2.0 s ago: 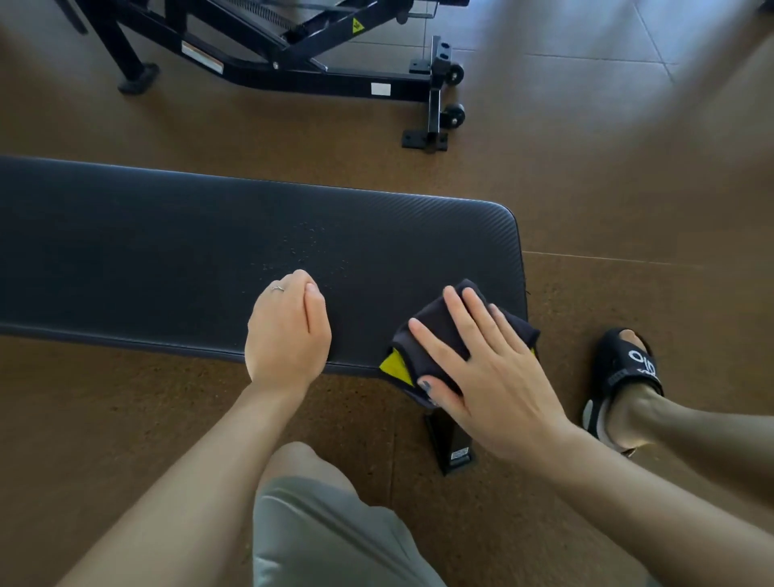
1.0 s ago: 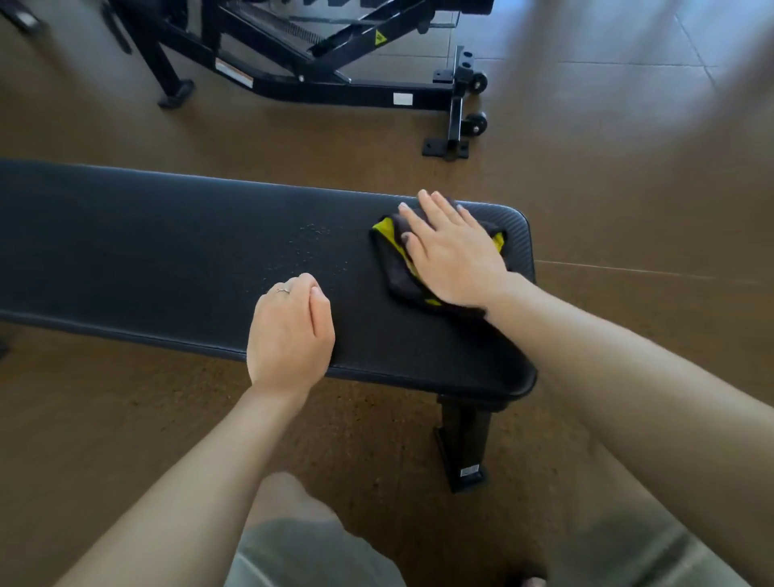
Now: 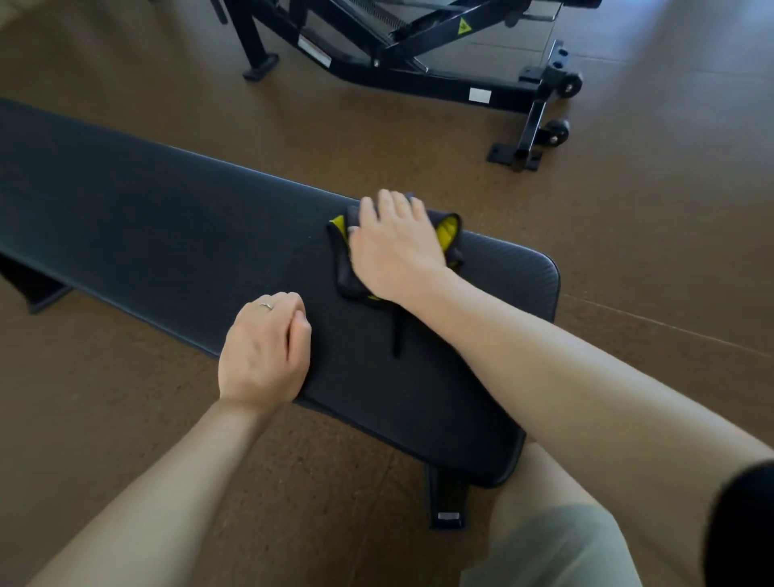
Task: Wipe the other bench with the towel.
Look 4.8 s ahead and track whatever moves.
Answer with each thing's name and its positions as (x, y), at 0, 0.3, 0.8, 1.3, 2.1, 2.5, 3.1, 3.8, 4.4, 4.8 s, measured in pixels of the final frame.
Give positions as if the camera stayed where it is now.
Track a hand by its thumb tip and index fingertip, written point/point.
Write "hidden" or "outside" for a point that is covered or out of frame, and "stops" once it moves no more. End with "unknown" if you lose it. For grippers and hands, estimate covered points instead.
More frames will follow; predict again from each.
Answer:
dark gray and yellow towel: (389, 251) (382, 238) (351, 232) (350, 247) (366, 369) (286, 335) (257, 258) (374, 247) (352, 248) (362, 218)
left hand: (288, 311)/(287, 332) (285, 315)/(286, 337) (285, 309)/(289, 332) (187, 255)/(194, 280) (182, 255)/(194, 283) (174, 254)/(184, 280) (171, 249)/(175, 277) (174, 267)/(175, 288) stops
right hand: (359, 232)/(377, 212) (370, 209)/(378, 202) (313, 211)/(332, 197) (326, 213)/(345, 186) (332, 332)/(377, 301) (269, 326)/(290, 290) (219, 244)/(243, 214) (356, 221)/(373, 195) (332, 229)/(352, 197) (322, 193)/(354, 196)

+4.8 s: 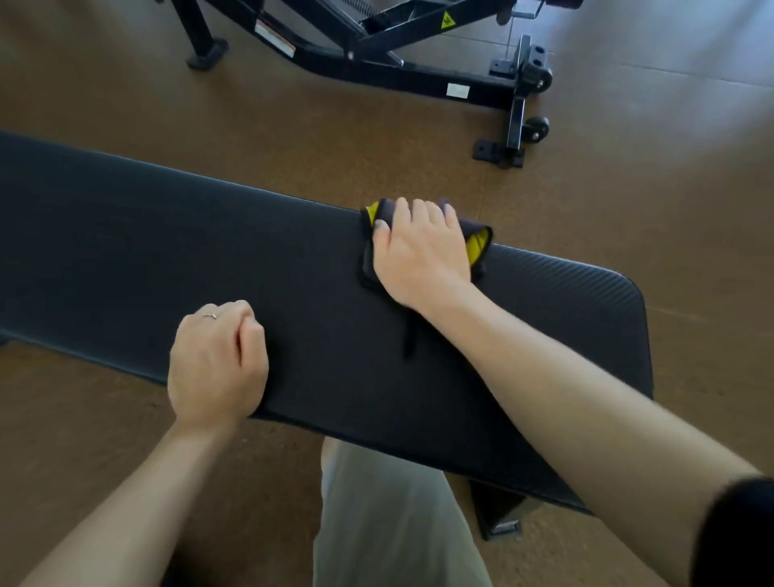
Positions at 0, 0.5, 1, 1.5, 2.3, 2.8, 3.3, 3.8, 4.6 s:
dark gray and yellow towel: (423, 244) (506, 262) (335, 303) (368, 310) (506, 301) (355, 401) (244, 351) (233, 351) (182, 331)
left hand: (237, 324)/(239, 351) (237, 324)/(242, 352) (241, 321)/(246, 351) (240, 326)/(243, 352) (236, 324)/(239, 351) (129, 275)/(136, 285) (131, 276)/(153, 246) (110, 282)/(132, 249) (75, 275)/(105, 240)
right hand: (385, 222)/(406, 219) (493, 234)/(501, 255) (304, 319)/(302, 276) (336, 325)/(337, 282) (492, 306)/(490, 269) (362, 457)/(320, 415) (225, 409)/(186, 358) (237, 399)/(184, 348) (164, 382)/(135, 322)

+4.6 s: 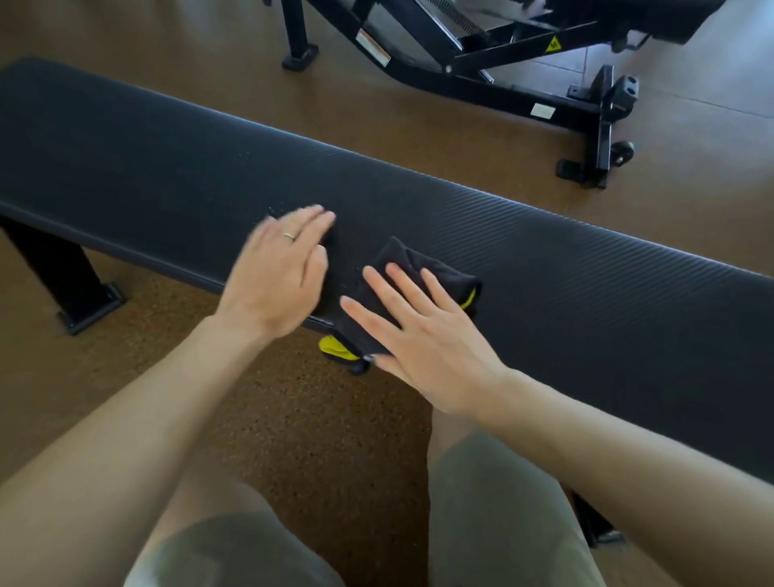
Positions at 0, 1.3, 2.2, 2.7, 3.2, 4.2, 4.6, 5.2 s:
dark gray and yellow towel: (399, 303) (386, 275) (349, 187) (455, 197) (488, 199) (352, 159) (306, 264) (298, 247)
left hand: (313, 240)/(321, 212) (285, 242)/(287, 202) (281, 238)/(283, 197) (283, 240)/(284, 203) (276, 242)/(286, 203) (188, 205)/(176, 171) (180, 207)/(170, 182) (172, 211)/(168, 181)
right hand: (376, 350)/(357, 290) (351, 304)/(354, 261) (326, 189)/(323, 161) (428, 202)/(427, 170) (475, 204)/(465, 176) (335, 158)/(328, 131) (301, 313)/(266, 271) (288, 287)/(259, 250)

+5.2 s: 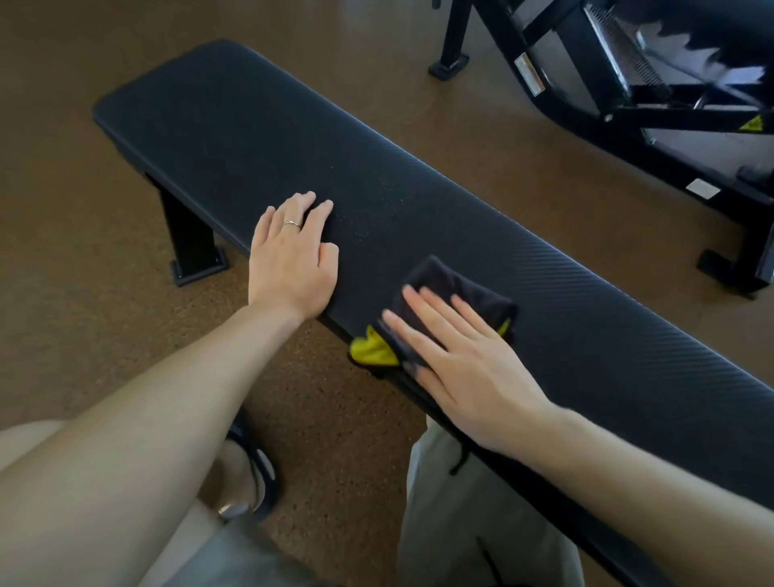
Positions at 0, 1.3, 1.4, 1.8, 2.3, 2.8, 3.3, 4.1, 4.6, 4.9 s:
dark gray and yellow towel: (435, 318) (417, 343) (421, 343) (346, 247) (369, 173) (375, 203) (468, 204) (420, 236) (329, 244) (319, 198)
left hand: (321, 238)/(322, 202) (257, 212)/(256, 182) (260, 212)/(257, 180) (266, 210)/(261, 182) (283, 210)/(261, 184) (288, 212)/(257, 185) (290, 211)/(257, 188) (290, 211)/(260, 191) (222, 172)/(234, 177) (224, 152)/(218, 154)
right hand: (414, 358)/(394, 307) (421, 380)/(364, 349) (422, 382)/(370, 351) (331, 277)/(311, 234) (342, 179)/(334, 149) (344, 218)/(328, 192) (466, 213)/(450, 183) (410, 273)/(391, 238) (301, 272)/(294, 239) (292, 204)/(288, 174)

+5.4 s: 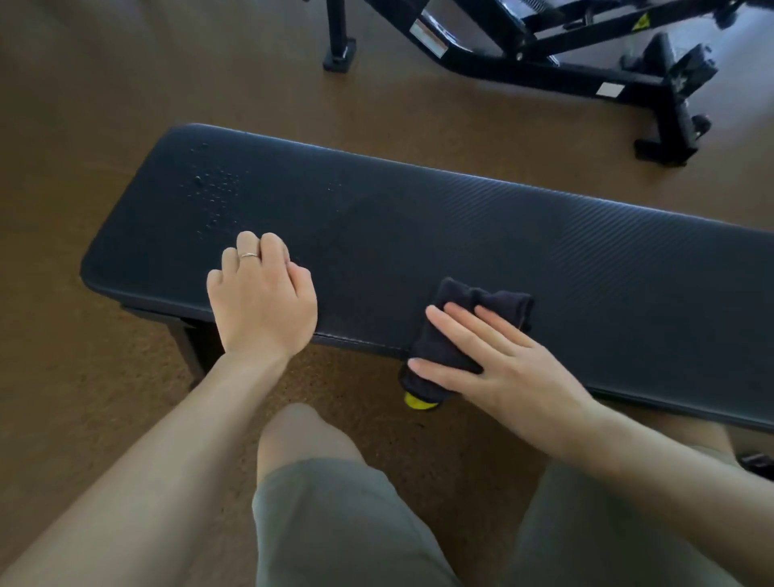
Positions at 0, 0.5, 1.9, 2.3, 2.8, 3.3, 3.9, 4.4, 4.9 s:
dark gray and yellow towel: (462, 336) (375, 315) (356, 222) (351, 214) (361, 254) (278, 153) (276, 143) (358, 181) (230, 164)
left hand: (282, 266)/(275, 272) (281, 265)/(275, 269) (284, 252)/(273, 253) (272, 248)/(256, 201) (266, 247)/(253, 201) (264, 242)/(239, 200) (258, 243)/(238, 202) (257, 243)/(239, 203) (131, 252)/(86, 237)
right hand: (475, 385)/(419, 351) (388, 348)/(331, 333) (331, 244)/(306, 211) (334, 229)/(308, 202) (349, 288)/(318, 262) (263, 152)/(243, 133) (256, 138)/(248, 127) (361, 207)/(341, 184) (214, 192)/(197, 167)

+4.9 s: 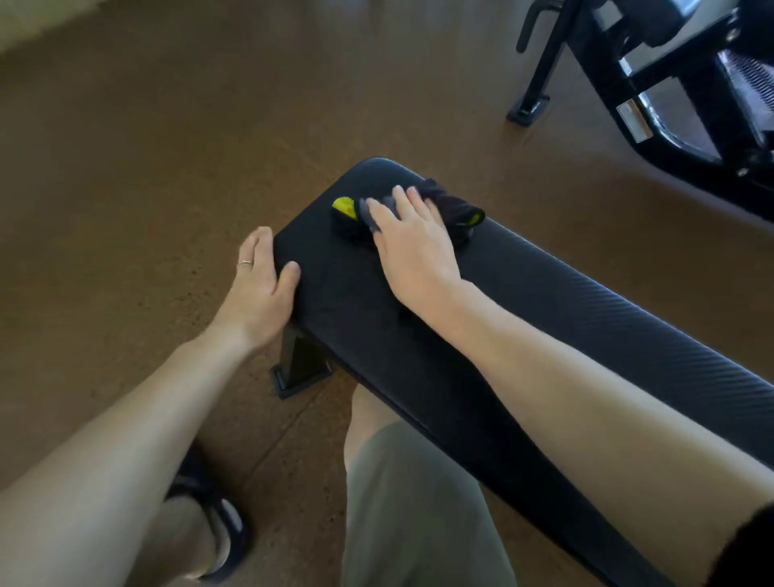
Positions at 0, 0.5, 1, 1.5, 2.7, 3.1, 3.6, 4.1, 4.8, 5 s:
dark gray and yellow towel: (408, 212) (364, 216) (381, 349) (397, 364) (366, 326) (473, 433) (297, 259) (309, 286) (372, 173) (337, 240)
left hand: (292, 262)/(263, 232) (269, 252)/(273, 229) (246, 258)/(268, 238) (232, 257)/(262, 236) (248, 267)/(259, 240) (238, 270)/(255, 240) (223, 259)/(260, 244) (223, 261)/(276, 252) (256, 225)/(265, 210) (242, 226)/(268, 216)
right hand: (383, 233)/(377, 204) (336, 216)/(331, 188) (366, 387)/(328, 351) (390, 406)/(356, 379) (352, 363)/(325, 349) (449, 475)/(417, 438) (256, 288)/(246, 267) (292, 327)/(278, 308) (343, 184)/(353, 182) (307, 275)/(299, 251)

